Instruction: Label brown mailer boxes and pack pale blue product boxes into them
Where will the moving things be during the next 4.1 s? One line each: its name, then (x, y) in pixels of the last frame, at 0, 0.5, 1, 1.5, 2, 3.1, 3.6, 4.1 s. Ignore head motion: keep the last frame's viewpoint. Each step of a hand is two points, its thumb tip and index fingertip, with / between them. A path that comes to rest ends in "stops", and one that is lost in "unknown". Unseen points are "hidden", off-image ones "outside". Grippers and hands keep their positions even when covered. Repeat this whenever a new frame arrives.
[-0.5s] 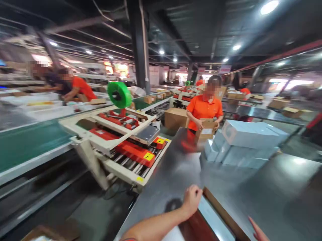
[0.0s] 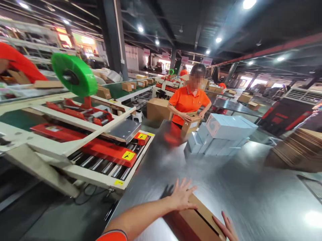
brown mailer box with label: (195, 220) (182, 186) hidden hidden hidden hidden hidden hidden
left hand: (201, 208)/(196, 185) (169, 172)/(168, 165) (143, 186)/(146, 183) unknown

